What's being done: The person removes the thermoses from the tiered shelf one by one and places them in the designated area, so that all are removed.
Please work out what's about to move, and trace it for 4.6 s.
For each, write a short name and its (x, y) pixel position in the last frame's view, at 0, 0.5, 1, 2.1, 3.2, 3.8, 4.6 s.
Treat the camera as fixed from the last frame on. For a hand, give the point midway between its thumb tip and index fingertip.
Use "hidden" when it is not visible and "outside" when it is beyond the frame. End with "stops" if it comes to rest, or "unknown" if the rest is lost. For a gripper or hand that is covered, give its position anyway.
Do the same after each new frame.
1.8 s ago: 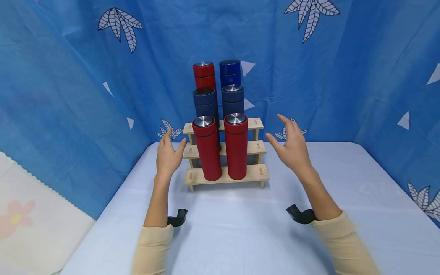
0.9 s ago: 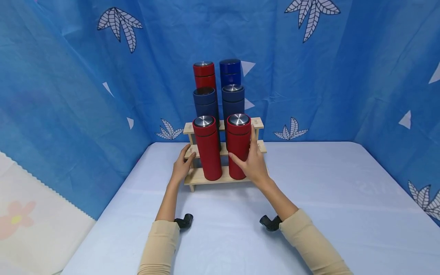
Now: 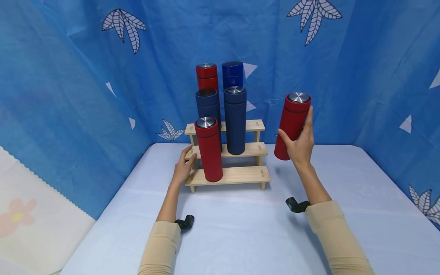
matte red thermos: (291, 127) (283, 139) (282, 143) stops
matte red thermos: (210, 150) (210, 150) (210, 150) (210, 150) (241, 144) (318, 129) (307, 146)
right hand: (296, 119) (287, 131) (286, 137) (219, 140) (245, 136) (325, 119) (315, 138)

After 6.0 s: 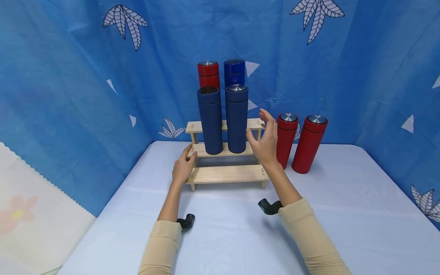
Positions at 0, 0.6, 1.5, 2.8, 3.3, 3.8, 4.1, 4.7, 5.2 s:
navy thermos with silver top: (236, 120) (236, 121) (288, 139) (319, 161) stops
right hand: (255, 119) (238, 116) (294, 138) (330, 155) (294, 151) (244, 154) (229, 136) (213, 117) (215, 124)

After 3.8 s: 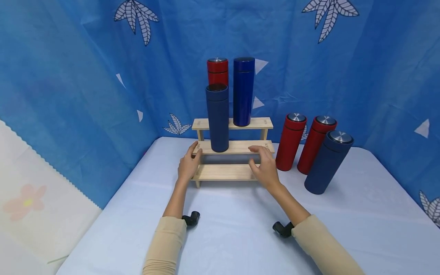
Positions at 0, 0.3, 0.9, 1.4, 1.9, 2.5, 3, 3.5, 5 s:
navy thermos with black top: (218, 118) (218, 118) (218, 118) (221, 123) (248, 135) (296, 144) (295, 153) (294, 156) (294, 152)
right hand: (251, 153) (236, 134) (221, 114) (223, 122) (251, 136) (300, 146) (299, 154) (298, 157) (286, 147)

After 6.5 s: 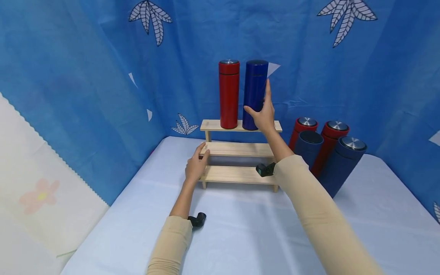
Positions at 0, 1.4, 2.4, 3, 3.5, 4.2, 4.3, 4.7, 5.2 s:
glossy blue thermos: (254, 95) (336, 157) (354, 190) (353, 189) (359, 189) stops
right hand: (257, 91) (342, 164) (363, 194) (364, 194) (359, 193) (245, 165) (239, 161) (234, 118) (232, 88)

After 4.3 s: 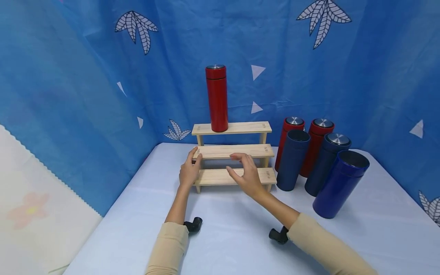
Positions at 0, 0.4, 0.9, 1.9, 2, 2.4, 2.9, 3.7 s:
glossy red thermos: (218, 99) (218, 99) (217, 98) (232, 110) (236, 115) (258, 140) (289, 165) (296, 181)
right hand: (229, 162) (223, 121) (219, 91) (235, 110) (240, 115) (265, 141) (297, 170) (305, 183)

